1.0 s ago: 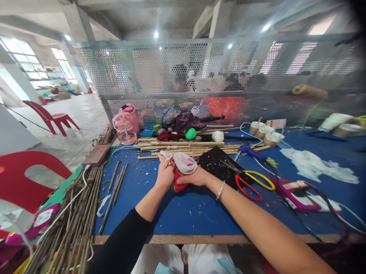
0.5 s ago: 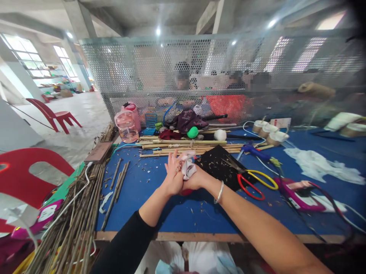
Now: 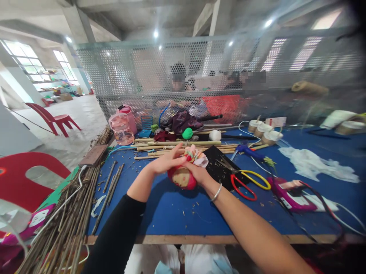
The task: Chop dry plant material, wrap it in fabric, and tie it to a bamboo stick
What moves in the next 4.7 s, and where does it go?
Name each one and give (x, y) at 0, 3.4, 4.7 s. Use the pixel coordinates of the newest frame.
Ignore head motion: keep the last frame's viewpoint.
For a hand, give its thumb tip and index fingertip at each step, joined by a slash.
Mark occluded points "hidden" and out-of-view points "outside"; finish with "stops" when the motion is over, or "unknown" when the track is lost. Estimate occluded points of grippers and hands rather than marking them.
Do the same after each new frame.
red and pink fabric bundle of chopped plant material: (185, 170) (179, 174) (155, 159)
left hand: (191, 163)/(189, 148) (187, 182)/(187, 173) (157, 154)/(157, 152)
right hand: (180, 160)/(174, 160) (169, 154)/(164, 153) (164, 209)/(160, 188)

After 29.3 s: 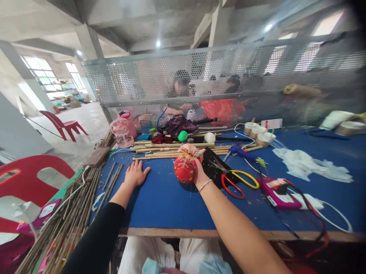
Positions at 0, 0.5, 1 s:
red and pink fabric bundle of chopped plant material: hidden (175, 168) (171, 180)
left hand: (150, 167)/(143, 162) (177, 178)/(176, 166) (177, 190)/(185, 177)

